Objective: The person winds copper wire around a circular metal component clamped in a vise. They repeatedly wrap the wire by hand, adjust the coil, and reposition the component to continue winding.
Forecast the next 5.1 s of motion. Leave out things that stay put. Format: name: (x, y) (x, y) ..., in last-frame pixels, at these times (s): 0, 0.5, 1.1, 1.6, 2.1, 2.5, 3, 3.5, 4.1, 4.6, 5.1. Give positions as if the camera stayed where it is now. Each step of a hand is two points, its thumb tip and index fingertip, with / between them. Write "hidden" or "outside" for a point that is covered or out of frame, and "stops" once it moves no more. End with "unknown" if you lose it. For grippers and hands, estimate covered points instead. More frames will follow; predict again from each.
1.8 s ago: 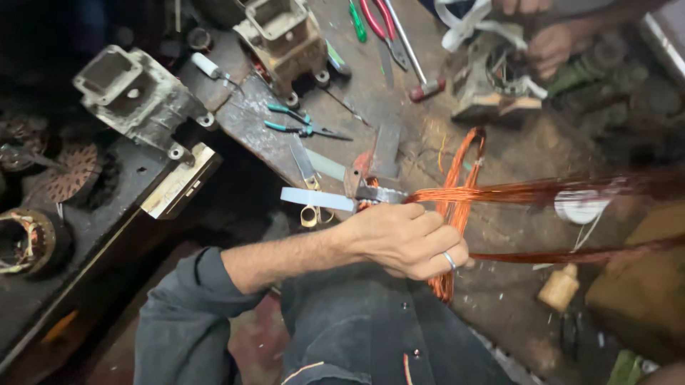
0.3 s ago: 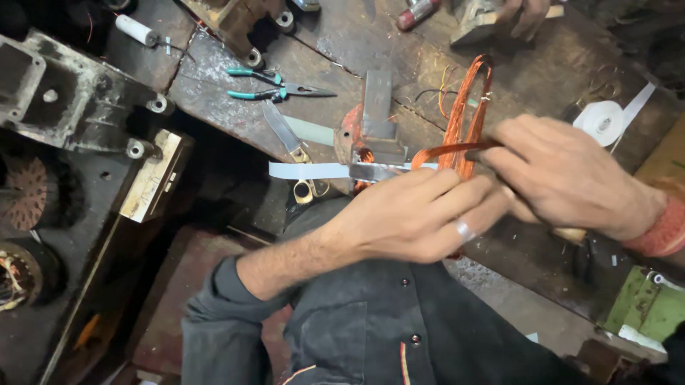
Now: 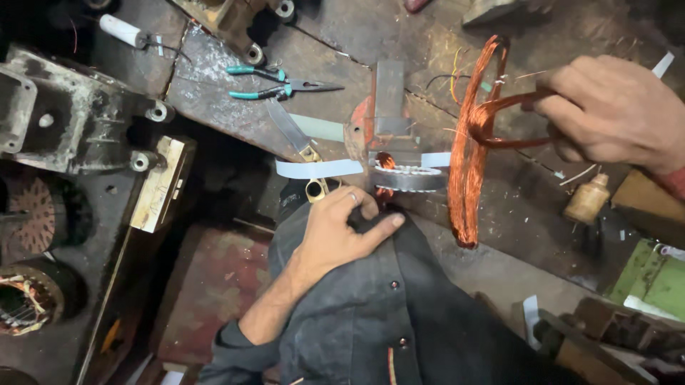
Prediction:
round metal stator with white slot liners: (408, 179) (408, 179) (405, 154) (399, 146) (409, 147) stops
copper wire coil: (524, 120) (464, 123) (457, 119) (436, 117) (439, 117) (437, 116) (422, 126) (406, 151) (395, 164) (366, 204) (371, 183)
red and grey swivel vise: (390, 126) (390, 126) (404, 111) (401, 107) (395, 102) stops
left hand: (399, 220)/(370, 213) (413, 212)/(375, 200) (398, 187)/(356, 123) (400, 183)/(391, 164) (401, 175)/(391, 157) (401, 179)/(391, 171) (380, 213)/(341, 189) (393, 165)/(382, 150) (360, 173)/(360, 169) (302, 270)/(294, 241) (348, 198)/(340, 185)
right hand: (560, 138)/(545, 105) (493, 131)/(481, 110) (483, 124)/(481, 105) (464, 112)/(466, 103) (469, 101)/(463, 92) (469, 102)/(460, 91) (451, 114)/(443, 104) (446, 118)/(435, 108) (447, 127)/(434, 115) (445, 117)/(437, 111) (429, 128)/(402, 128)

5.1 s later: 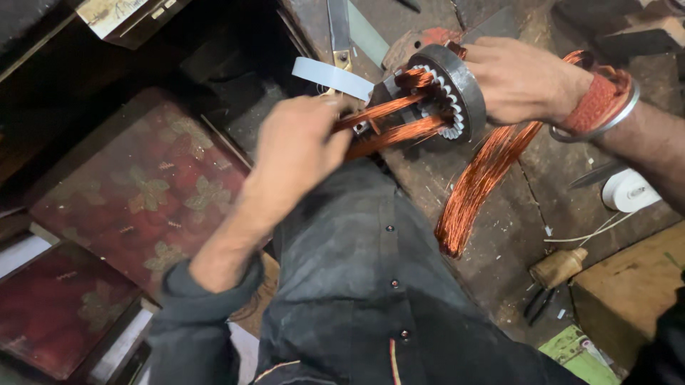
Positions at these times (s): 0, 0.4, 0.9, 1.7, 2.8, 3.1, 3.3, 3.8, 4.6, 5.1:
copper wire coil: (375, 128) (384, 129) (395, 130) (404, 135) (401, 138) (401, 143) (401, 143) (401, 144) (395, 146) (360, 151)
left hand: (343, 130)/(342, 110) (398, 124)/(418, 98) (404, 118)/(411, 103) (405, 122)/(413, 104) (402, 127)/(416, 110) (404, 128)/(419, 110) (411, 122)/(414, 110) (412, 121)/(409, 109) (399, 127)/(394, 116) (466, 171)/(448, 124)
right hand: (468, 103)/(441, 86) (464, 116)/(457, 98) (487, 104)/(465, 79) (493, 103)/(492, 90) (490, 117)/(475, 90) (485, 123)/(467, 91) (496, 110)/(477, 89) (485, 114)/(465, 86) (492, 145)/(470, 113) (495, 132)/(474, 111)

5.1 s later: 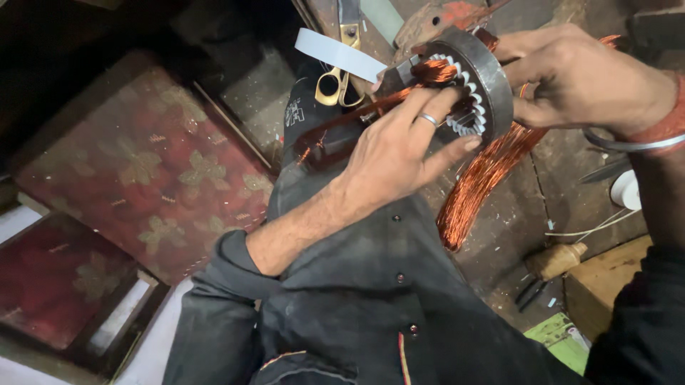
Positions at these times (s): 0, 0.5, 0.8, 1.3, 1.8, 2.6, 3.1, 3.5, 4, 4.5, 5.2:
round metal stator with white slot liners: (464, 86) (464, 86) (464, 86) (464, 86) (524, 63) (466, 99) (472, 85) (441, 93) (427, 107) (435, 105) (434, 104)
copper wire coil: (359, 123) (364, 119) (365, 116) (366, 116) (403, 106) (389, 123) (399, 129) (391, 124) (405, 132) (425, 117) (445, 100)
red and grey swivel vise: (464, 19) (464, 19) (464, 19) (464, 19) outside (486, 45) (479, 17) (460, 22) (450, 30) (459, 23) (459, 23)
left hand: (476, 146)/(458, 93) (434, 116)/(432, 101) (435, 120)/(434, 101) (444, 123)/(445, 103) (424, 129)/(420, 114) (418, 119)/(404, 75) (379, 60)/(413, 32) (430, 7)/outside outside outside outside
right hand: (508, 103)/(486, 78) (514, 104)/(508, 82) (495, 105)/(492, 73) (497, 107)/(498, 82) (495, 81)/(514, 55) (382, 161)/(425, 138) (403, 130)/(444, 130) (392, 126)/(423, 123) (384, 135)/(413, 133) (399, 134)/(424, 135) (406, 127)/(418, 128)

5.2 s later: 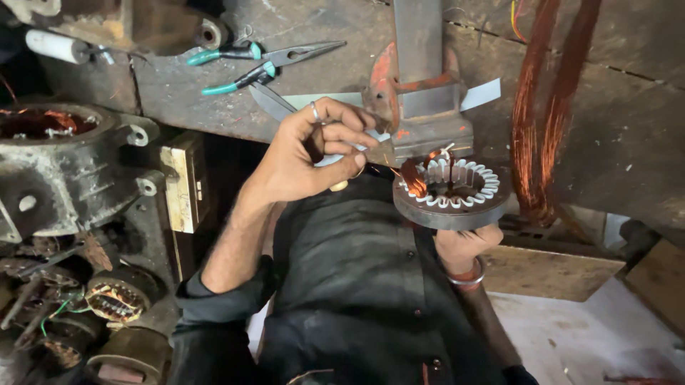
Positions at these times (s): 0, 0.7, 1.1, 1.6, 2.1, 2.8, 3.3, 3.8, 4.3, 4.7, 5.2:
round metal stator with white slot liners: (452, 192) (450, 186) (452, 185) (455, 183) (453, 186) (432, 189) (454, 219) (494, 261) (463, 210) (478, 211) (504, 197)
copper wire coil: (449, 229) (437, 234) (434, 244) (446, 271) (464, 296) (433, 275) (455, 283) (478, 291) (484, 251) (493, 180) (530, 147)
red and grey swivel vise: (428, 103) (428, 103) (428, 103) (442, 106) (444, 123) (416, 136) (442, 164) (492, 205) (480, 139) (475, 76) (533, 70)
left hand: (363, 159)/(359, 130) (371, 137)/(383, 111) (389, 142)/(386, 118) (438, 169)/(451, 151) (388, 204)/(404, 142) (423, 195)/(404, 148) (432, 213)/(436, 186) (448, 285)/(472, 198) (443, 78)/(477, 106) (479, 193)/(483, 163) (484, 163)/(469, 149)
right hand: (445, 200)/(457, 191) (441, 202)/(453, 194) (444, 203)/(452, 201) (455, 207)/(463, 210) (449, 232)/(445, 220) (442, 297)/(446, 279) (439, 271)/(440, 259) (442, 239)/(454, 224) (468, 220)/(490, 211) (461, 211)/(480, 204) (530, 172)/(534, 156)

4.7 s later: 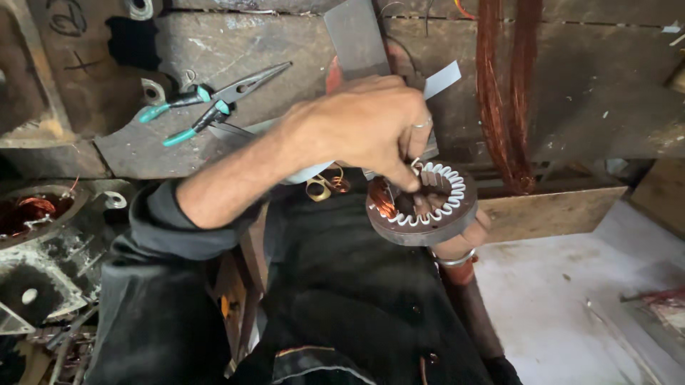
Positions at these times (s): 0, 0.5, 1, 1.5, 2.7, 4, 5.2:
round metal stator with white slot liners: (423, 202) (431, 193) (431, 193) (431, 193) (403, 199) (396, 221) (396, 221)
copper wire coil: (420, 176) (421, 155) (396, 139) (410, 148) (441, 304) (461, 384) (429, 371)
red and grey swivel vise: (372, 75) (385, 87) (385, 87) (385, 87) (394, 157) (355, 126) (355, 126)
left hand: (413, 189)/(414, 156) (410, 158)/(393, 146) (394, 153)/(392, 138) (399, 161)/(397, 144) (411, 207)/(403, 172) (421, 287)/(417, 303) (405, 249)/(412, 235)
right hand: (420, 195)/(437, 185) (464, 153)/(468, 133) (416, 153)/(406, 126) (422, 157)/(415, 140) (424, 212)/(433, 205) (429, 223)/(440, 210) (442, 249)/(438, 238)

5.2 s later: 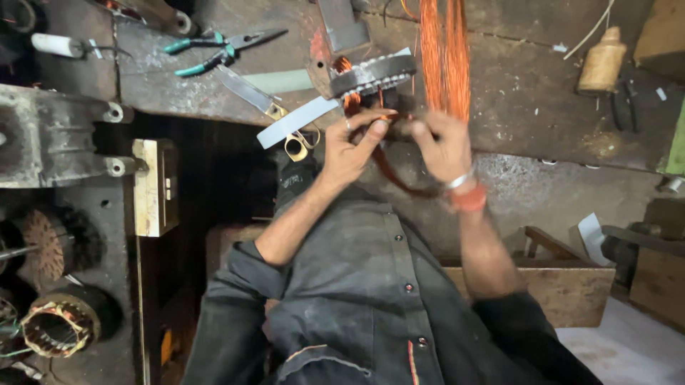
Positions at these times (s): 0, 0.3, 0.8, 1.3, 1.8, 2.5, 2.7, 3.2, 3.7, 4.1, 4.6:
round metal stator with white slot liners: (372, 75) (372, 75) (372, 75) (372, 75) (372, 75) (372, 75) (372, 75) (372, 75) (372, 75) (372, 75) (387, 65)
copper wire coil: (396, 155) (379, 175) (396, 176) (392, 156) (399, 148) (403, 150) (399, 149) (388, 153) (396, 117) (399, 107) (413, 85)
long thick bundle of copper coils: (444, 56) (442, 59) (428, 76) (432, 73) (478, 47) (491, 58) stops
left hand: (383, 124)/(389, 115) (361, 115)/(374, 115) (364, 120)/(377, 115) (379, 132)/(374, 134) (393, 139)/(386, 131) (397, 140)/(395, 126) (392, 131)/(391, 119) (363, 113)/(373, 114) (369, 112)/(374, 109) (388, 131)/(375, 109) (386, 41)/(400, 39)
right hand: (414, 125)/(412, 125) (416, 121)/(405, 146) (425, 157)/(411, 167) (401, 145)/(417, 103) (484, 115)/(498, 91) (473, 155)/(488, 143) (423, 140)/(425, 125) (407, 121)/(400, 138) (383, 144)/(388, 129) (377, 122)/(379, 115) (378, 96)/(382, 90)

